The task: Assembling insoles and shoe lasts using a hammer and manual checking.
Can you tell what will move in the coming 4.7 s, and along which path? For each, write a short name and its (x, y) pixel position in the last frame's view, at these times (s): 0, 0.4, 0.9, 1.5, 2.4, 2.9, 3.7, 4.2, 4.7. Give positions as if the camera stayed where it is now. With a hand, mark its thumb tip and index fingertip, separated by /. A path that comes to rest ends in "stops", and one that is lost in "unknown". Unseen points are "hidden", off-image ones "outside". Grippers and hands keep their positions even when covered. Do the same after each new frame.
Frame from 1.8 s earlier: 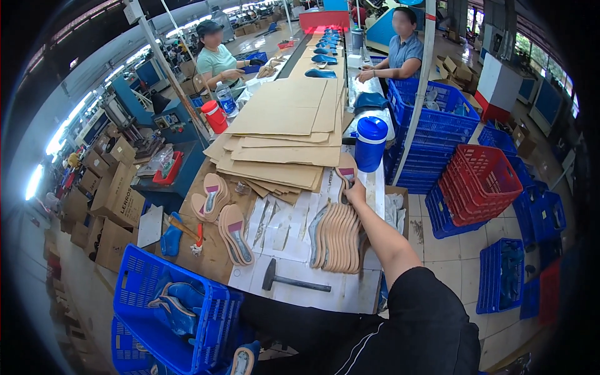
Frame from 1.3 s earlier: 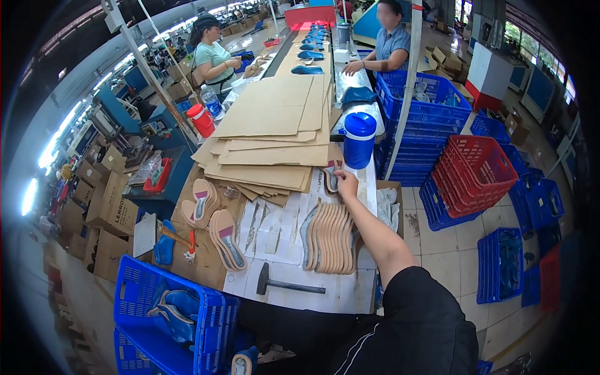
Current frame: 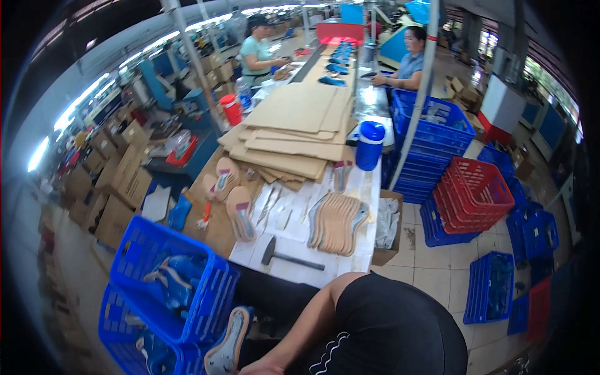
right hand: (227, 369)/outside outside outside outside outside outside outside outside outside

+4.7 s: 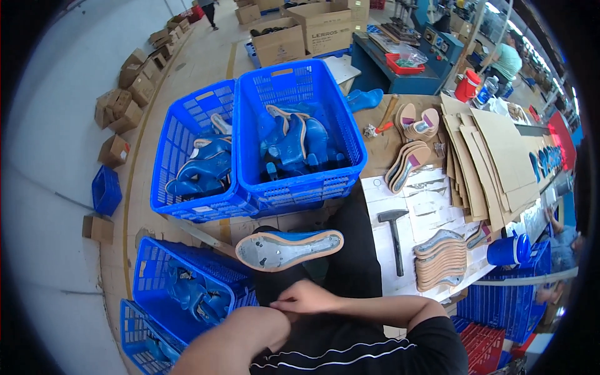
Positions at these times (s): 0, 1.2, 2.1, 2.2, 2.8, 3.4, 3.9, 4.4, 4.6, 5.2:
blue shoe last with attached insole: (289, 249) (295, 234) (297, 130) (303, 122) (328, 129) stops
left hand: (183, 372)/outside (257, 199)/(256, 180) (220, 264)/(206, 259) (233, 245)/(220, 237) (243, 254)/(231, 243) (207, 290)/(195, 283) (202, 294)/(190, 288) (196, 284)/(182, 276) (193, 279)/(178, 271) (231, 284)/(193, 282)
right hand: (275, 305)/(280, 309) (332, 253)/(313, 245) (288, 128)/(288, 128) (295, 119)/(301, 109) (299, 249)/(296, 245) (312, 226)/(313, 237) (314, 223)/(313, 236) (310, 222)/(309, 234) (311, 223)/(310, 234) (302, 257)/(307, 235)

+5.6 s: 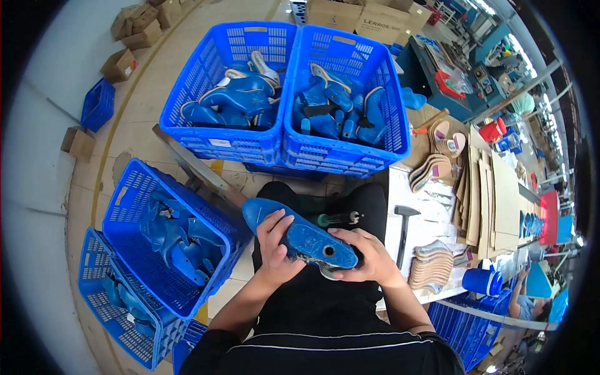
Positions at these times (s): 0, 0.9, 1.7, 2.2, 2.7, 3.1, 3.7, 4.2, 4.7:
blue shoe last: (300, 236) (331, 233) (310, 204) (323, 207) (312, 206) (328, 208) (322, 205) (321, 206) (321, 218)
tan insole with gray underside: hidden (455, 246) (437, 248) (443, 245) (366, 215) (450, 223) (438, 247) stops
tan and gray insole with purple label: (432, 172) (432, 172) (432, 172) (432, 172) (432, 172) (432, 172) (433, 174) (428, 182) (354, 209)
left hand: (311, 246)/(283, 244) (346, 231)/(345, 214) (278, 207)/(270, 182) (277, 185)/(285, 189) (281, 185)/(293, 194) (283, 189)/(289, 193) (276, 183)/(282, 184) (277, 183)/(283, 174) (286, 191)/(291, 184)
right hand: (330, 277)/(331, 240) (370, 214)/(357, 211) (404, 255)/(412, 249) (453, 253)/(457, 246) (427, 233)/(426, 233) (454, 229)/(455, 228) (413, 184)/(427, 183) (437, 214)/(425, 201) (367, 217)/(369, 198)

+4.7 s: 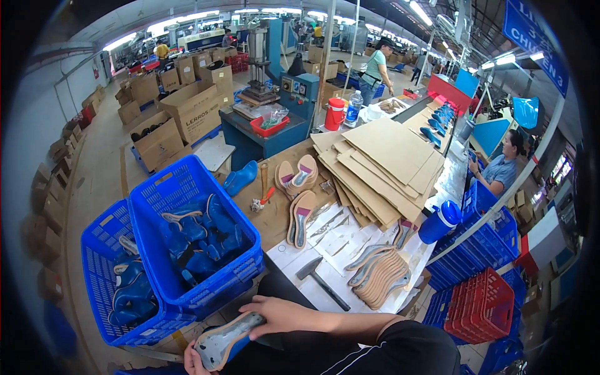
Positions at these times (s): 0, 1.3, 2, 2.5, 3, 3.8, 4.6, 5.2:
black-handled hammer: (323, 284) (323, 284) (323, 284) (323, 284) (323, 284) (323, 284) (320, 285) (295, 320)
tan and gray insole with purple label: (228, 337) (229, 330) (231, 326) (230, 325) (230, 327) (231, 329) (227, 337) (223, 343)
left hand: (193, 349)/(195, 340) (228, 364)/(220, 341) (228, 367)/(220, 343) (228, 367)/(221, 342) (223, 368)/(222, 345) (226, 369)/(223, 345) (233, 373)/(226, 347) (232, 374)/(227, 346)
right hand: (251, 328)/(244, 311) (266, 311)/(254, 307) (269, 315)/(258, 311) (268, 306)/(254, 306) (265, 311)/(255, 312) (270, 304)/(254, 295) (315, 296)/(315, 287) (287, 329)/(301, 331)

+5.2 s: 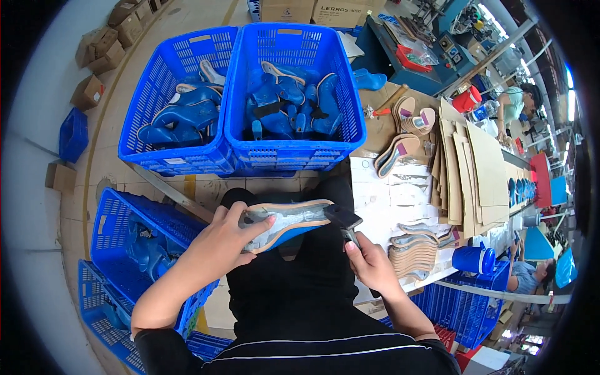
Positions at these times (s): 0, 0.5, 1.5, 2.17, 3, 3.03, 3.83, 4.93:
black-handled hammer: (352, 239) (363, 208) (346, 204) (346, 204) (346, 205) (349, 205) (342, 207) (341, 205)
left hand: (251, 257)/(272, 223) (250, 256)/(272, 223) (246, 257)/(270, 221) (247, 257)/(269, 226) (249, 254)/(272, 222) (248, 255)/(271, 222) (243, 251)/(251, 219) (237, 244)/(238, 221)
right hand: (346, 244)/(350, 254) (347, 212)/(352, 210) (335, 206)/(334, 206) (334, 210)/(335, 209) (332, 208)/(335, 208) (333, 207)/(336, 206) (317, 210)/(330, 202) (315, 208)/(328, 202)

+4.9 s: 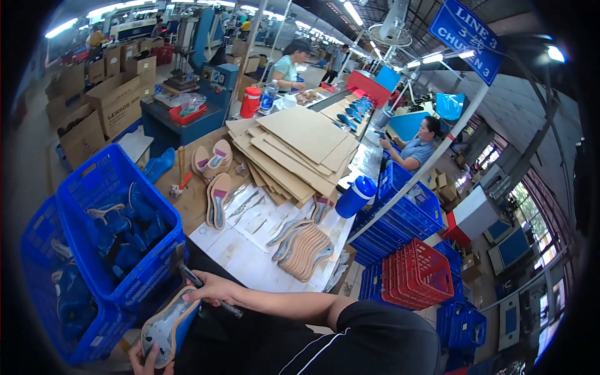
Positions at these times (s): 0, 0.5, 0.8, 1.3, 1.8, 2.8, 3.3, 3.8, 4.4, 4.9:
left hand: (171, 363)/(154, 348) (171, 363)/(159, 353) (172, 364)/(160, 354) (181, 363)/(163, 353) (186, 365)/(169, 343) (198, 345)/(169, 331) (203, 345)/(170, 328) (194, 347)/(171, 333) (203, 349)/(179, 330) (198, 366)/(182, 330)

